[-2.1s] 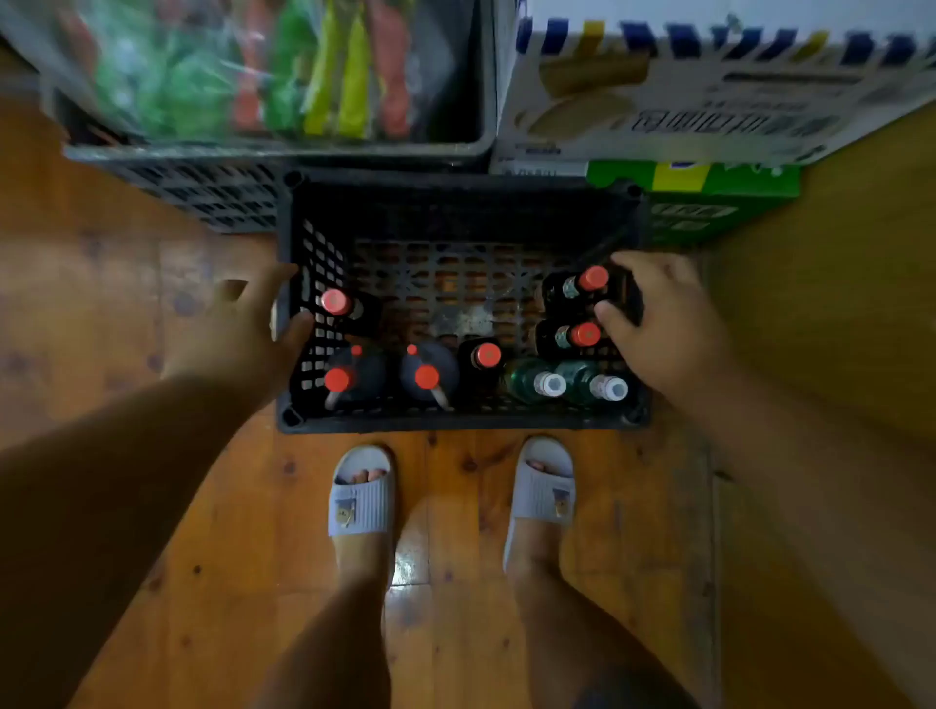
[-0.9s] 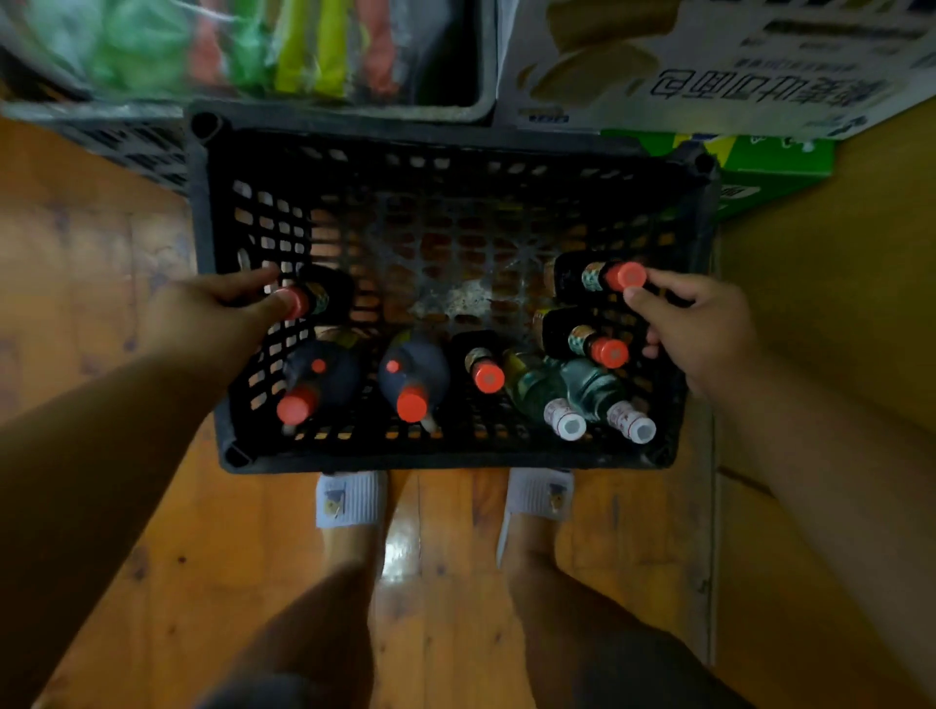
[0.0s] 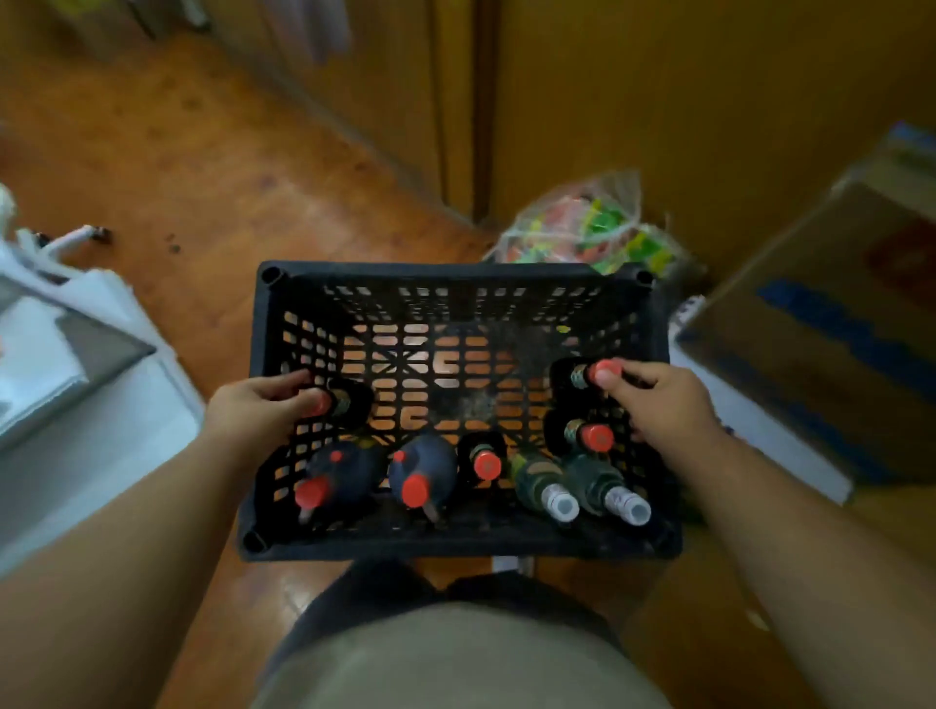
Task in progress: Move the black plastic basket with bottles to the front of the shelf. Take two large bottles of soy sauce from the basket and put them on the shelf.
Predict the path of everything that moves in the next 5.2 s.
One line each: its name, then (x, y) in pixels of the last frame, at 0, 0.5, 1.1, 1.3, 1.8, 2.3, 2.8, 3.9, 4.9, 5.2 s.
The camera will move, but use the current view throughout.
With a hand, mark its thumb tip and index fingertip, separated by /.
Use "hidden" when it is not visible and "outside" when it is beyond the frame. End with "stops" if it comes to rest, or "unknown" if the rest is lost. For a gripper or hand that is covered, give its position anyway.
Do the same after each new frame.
black plastic basket: (461, 409) (159, 647) outside outside outside outside outside outside outside outside
large soy sauce jug: (341, 474) outside outside outside outside outside hidden outside outside outside
large soy sauce jug: (421, 471) outside outside outside outside outside outside outside outside outside
small soy sauce bottle: (341, 401) outside outside outside outside outside hidden outside outside outside
small soy sauce bottle: (483, 458) (219, 664) outside outside outside outside outside outside outside outside
small soy sauce bottle: (579, 379) (242, 513) outside outside outside outside outside outside outside outside
small soy sauce bottle: (576, 433) (274, 567) outside outside outside outside outside outside outside outside
clear glass bottle with white cap: (541, 485) (280, 647) outside outside outside outside outside outside outside outside
clear glass bottle with white cap: (604, 490) (316, 611) outside outside outside outside outside outside outside outside
left hand: (326, 394)/(312, 377) outside outside outside outside unknown
right hand: (599, 369)/(609, 362) (248, 489)/(278, 461) outside outside outside outside outside outside outside outside

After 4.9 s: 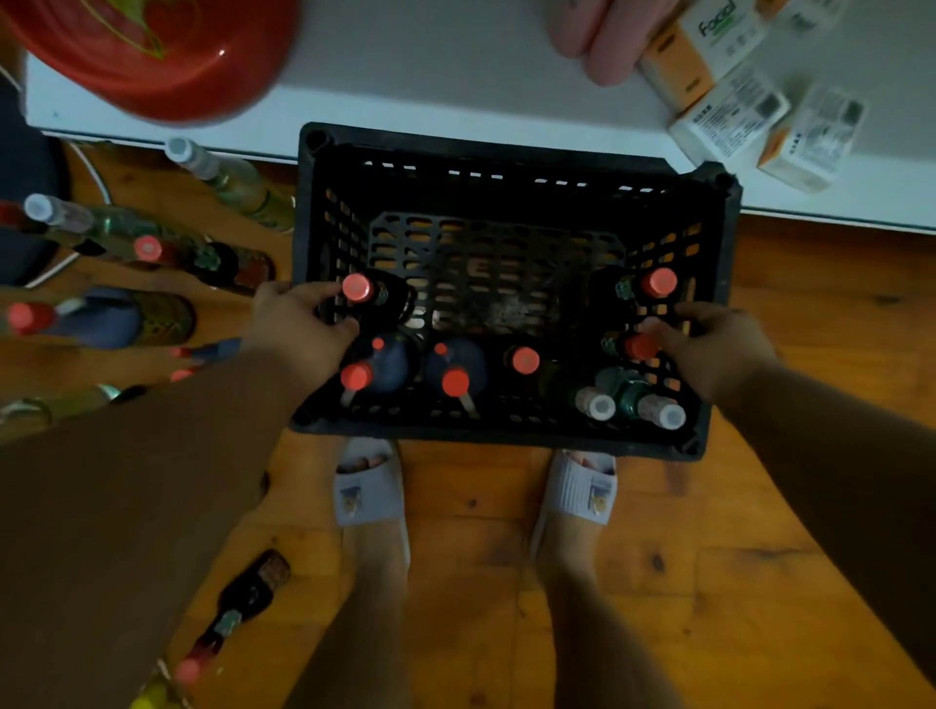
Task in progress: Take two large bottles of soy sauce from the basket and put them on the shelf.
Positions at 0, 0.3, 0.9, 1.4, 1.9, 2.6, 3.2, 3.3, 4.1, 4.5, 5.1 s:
large soy sauce jug: (380, 364) (365, 369) (369, 366) (350, 426) hidden hidden hidden hidden hidden hidden hidden
large soy sauce jug: (455, 367) (451, 377) (448, 370) (476, 408) hidden hidden hidden hidden hidden hidden hidden
left hand: (352, 312)/(334, 280) (373, 410)/(340, 370) (368, 400)/(366, 420) (371, 496)/(372, 505) unknown
right hand: (647, 313)/(672, 306) (590, 397)/(617, 380) (457, 402)/(466, 388) (460, 429)/(483, 424) unknown

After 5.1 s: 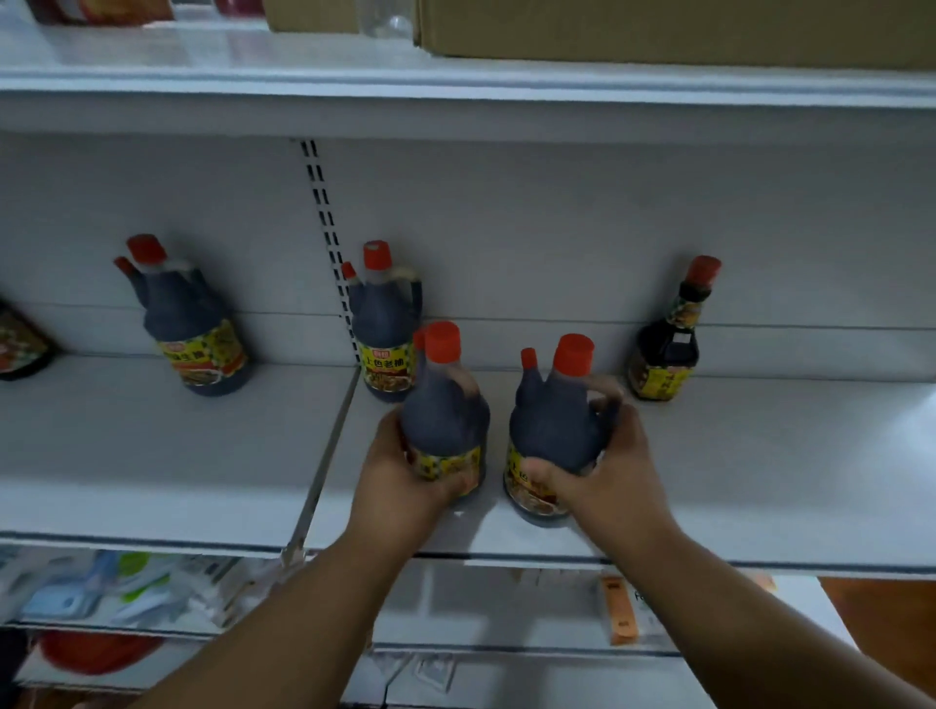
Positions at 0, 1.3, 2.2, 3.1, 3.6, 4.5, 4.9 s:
large soy sauce jug: (443, 417) (481, 331) (486, 324) stops
large soy sauce jug: (556, 434) (575, 336) (580, 327) stops
left hand: (471, 484)/(425, 415) (515, 376)/(442, 338) (516, 372)/(450, 332) (514, 379)/(452, 339) (500, 433)/(449, 386) outside outside
right hand: (519, 473)/(575, 405) (552, 368)/(599, 334) (551, 366)/(609, 330) (549, 372)/(610, 341) (516, 413)/(571, 385) outside outside

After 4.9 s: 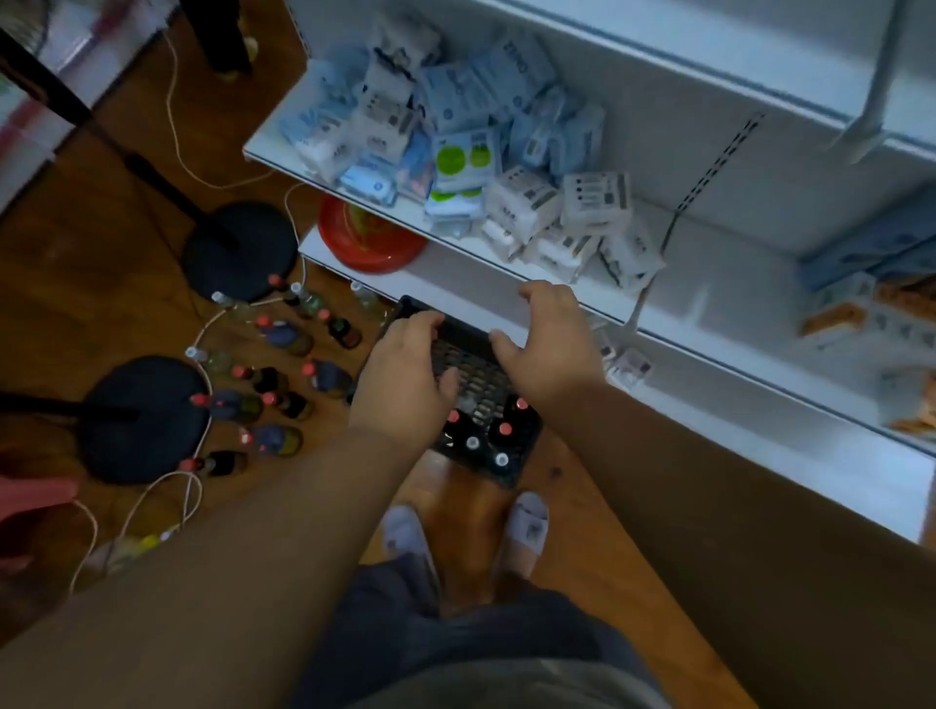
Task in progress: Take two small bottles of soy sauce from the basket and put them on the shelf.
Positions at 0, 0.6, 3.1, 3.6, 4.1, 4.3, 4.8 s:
small soy sauce bottle: hidden (393, 361) hidden (665, 494) outside outside outside
small soy sauce bottle: (452, 425) (452, 425) (496, 394) (875, 631) outside outside outside
left hand: (452, 366)/(438, 311) (416, 400)/(418, 375) unknown
right hand: (496, 330)/(521, 291) (435, 402)/(452, 393) (484, 435)/(486, 436) (823, 678)/outside outside outside outside

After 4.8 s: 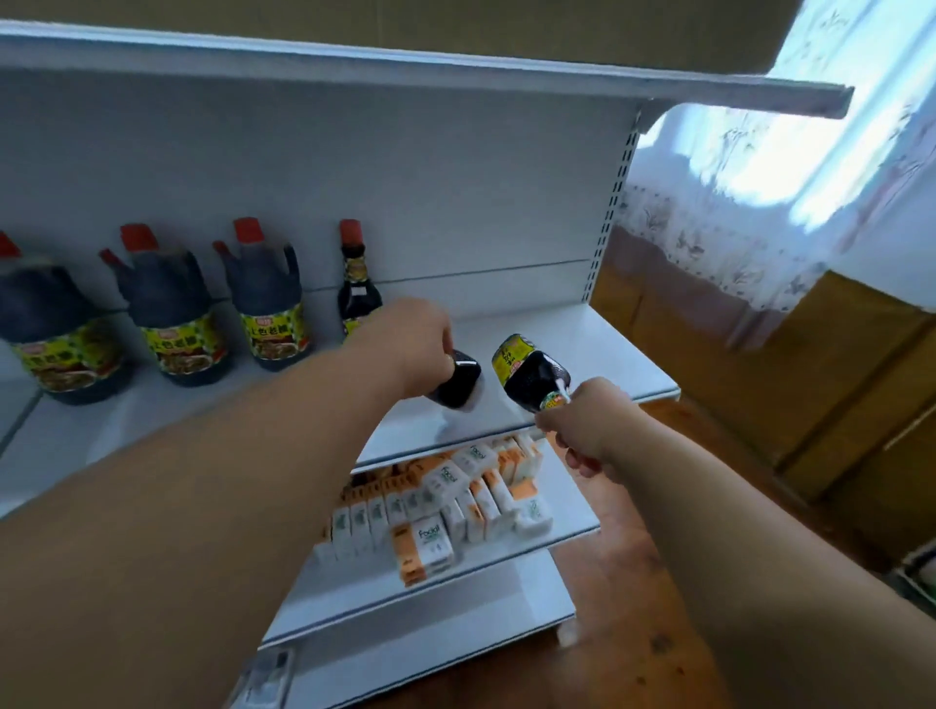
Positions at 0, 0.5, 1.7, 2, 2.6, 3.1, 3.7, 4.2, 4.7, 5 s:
small soy sauce bottle: (452, 376) (445, 330) (450, 287) (448, 286) (436, 282) (434, 282) (427, 282) (418, 282) stops
small soy sauce bottle: (534, 377) (510, 325) (492, 283) (486, 280) (482, 281) (487, 275) (479, 275) (465, 276) stops
left hand: (441, 359)/(449, 350) (431, 301)/(432, 286) (444, 272)/(426, 267) (444, 280)/(424, 267) (458, 310)/(416, 301) (461, 312)/(408, 311) (446, 320)/(405, 313) (438, 322)/(392, 317) stops
right hand: (547, 424)/(559, 425) (531, 352)/(539, 349) (482, 241)/(483, 234) (473, 241)/(470, 213) (470, 296)/(483, 279) (471, 313)/(494, 295) (468, 314)/(486, 297) (455, 316)/(476, 297) stops

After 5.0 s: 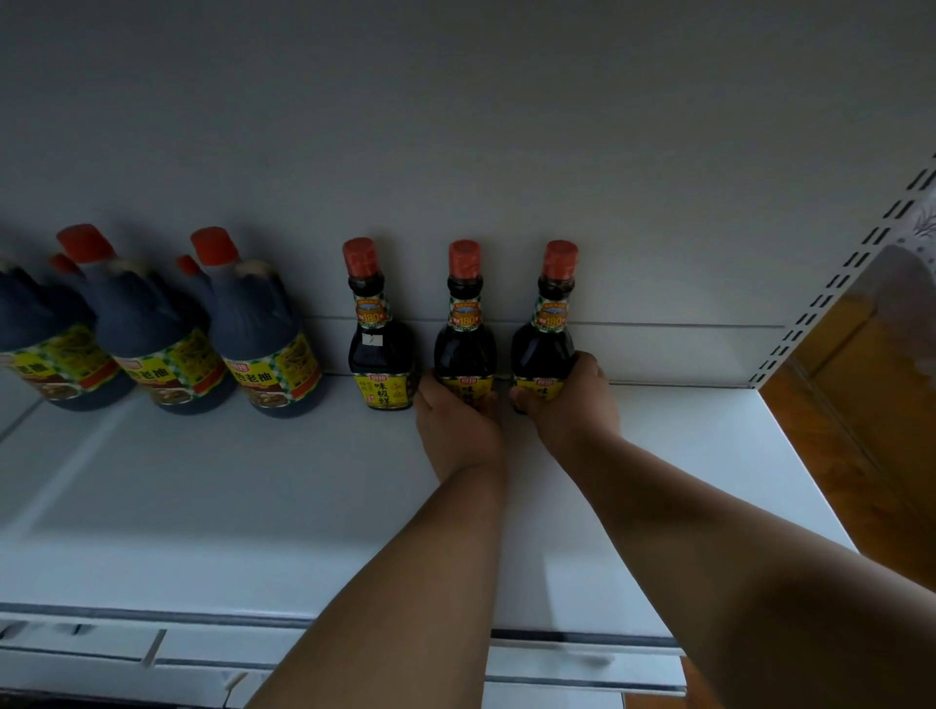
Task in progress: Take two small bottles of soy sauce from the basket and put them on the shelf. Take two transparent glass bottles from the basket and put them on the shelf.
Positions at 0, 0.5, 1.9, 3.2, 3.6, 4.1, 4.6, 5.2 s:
left hand: (488, 392)/(426, 369) (461, 472)/(426, 429) outside outside outside outside unknown
right hand: (514, 391)/(560, 364) (503, 461)/(554, 422) outside outside outside outside outside outside

